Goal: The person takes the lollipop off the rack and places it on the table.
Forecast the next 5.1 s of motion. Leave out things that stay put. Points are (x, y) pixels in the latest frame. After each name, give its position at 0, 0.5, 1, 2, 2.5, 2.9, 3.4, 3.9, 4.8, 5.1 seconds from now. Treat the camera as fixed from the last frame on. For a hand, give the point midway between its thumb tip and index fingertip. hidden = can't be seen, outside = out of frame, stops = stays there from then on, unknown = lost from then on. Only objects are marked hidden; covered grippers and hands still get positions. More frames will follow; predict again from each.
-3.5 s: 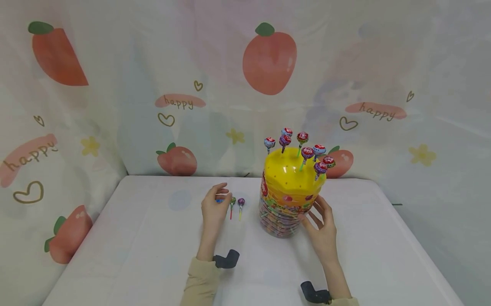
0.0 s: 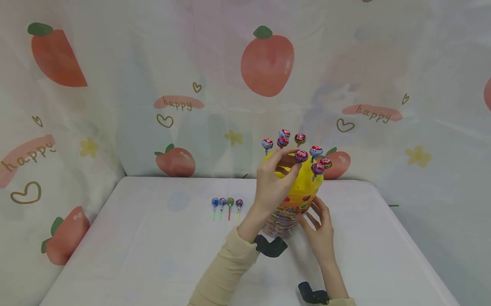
purple lollipop with green stick: (302, 156) (286, 173) (263, 182) (225, 188) (210, 192) (206, 197) (207, 201) (207, 202) hidden hidden
left hand: (308, 158) (293, 175) (271, 183) (234, 190) (219, 193) (215, 198) (215, 200) (216, 201) (223, 194) (240, 191)

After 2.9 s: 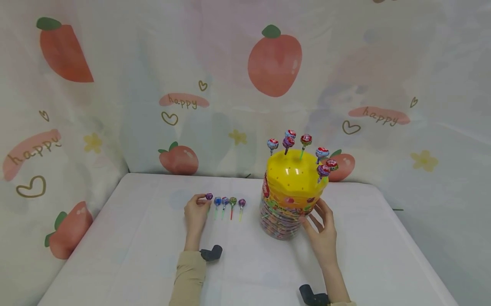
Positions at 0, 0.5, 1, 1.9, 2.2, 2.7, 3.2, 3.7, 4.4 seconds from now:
left hand: (218, 197) (218, 199) (219, 200) (226, 194) (244, 191) (267, 188) (289, 180) (319, 172) (331, 170)

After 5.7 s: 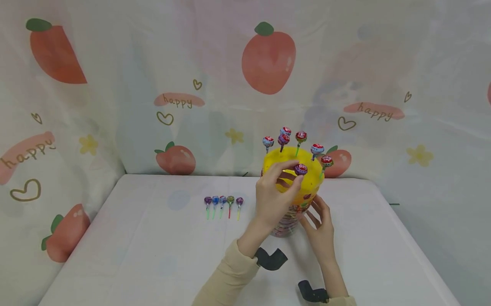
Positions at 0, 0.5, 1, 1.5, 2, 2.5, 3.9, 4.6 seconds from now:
purple lollipop with yellow stick: (301, 170) (267, 182) (242, 185) (222, 187) (206, 190) (200, 195) (200, 201) (200, 201)
left hand: (309, 171) (276, 181) (251, 184) (231, 186) (216, 189) (210, 194) (208, 194) (236, 183)

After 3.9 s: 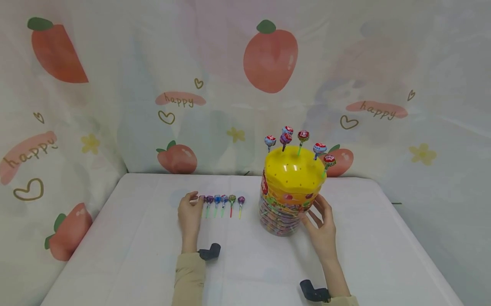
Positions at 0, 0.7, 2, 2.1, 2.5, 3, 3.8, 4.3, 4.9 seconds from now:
light blue lollipop: (270, 141) (270, 141) (270, 142) (271, 142) (270, 141) (268, 136) (257, 161) (250, 183) (243, 206)
left hand: (210, 194) (238, 182) (277, 142) (278, 142) (279, 142) (278, 136) (266, 161) (260, 183) (253, 206)

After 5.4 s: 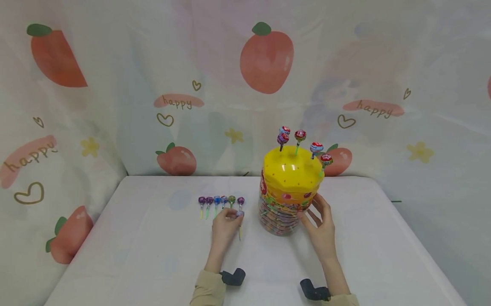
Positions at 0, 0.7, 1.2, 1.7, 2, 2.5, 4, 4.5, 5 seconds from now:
left hand: (249, 214) (249, 219) (248, 218) (246, 212) (247, 206) (250, 194) (281, 150) (289, 142) (290, 140)

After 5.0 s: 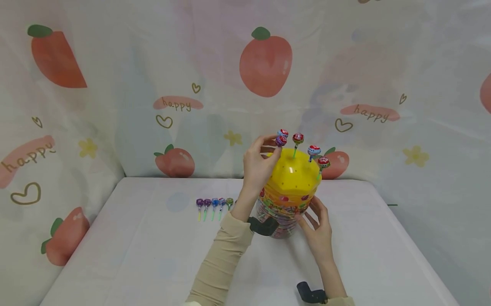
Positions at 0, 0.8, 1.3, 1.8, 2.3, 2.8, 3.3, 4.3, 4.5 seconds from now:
purple lollipop: (281, 141) (277, 137) (263, 156) (258, 183) (244, 201) (237, 213) (230, 218) (227, 221) (227, 221)
left hand: (288, 142) (285, 139) (270, 158) (266, 184) (254, 202) (245, 213) (239, 219) (235, 222) (235, 222)

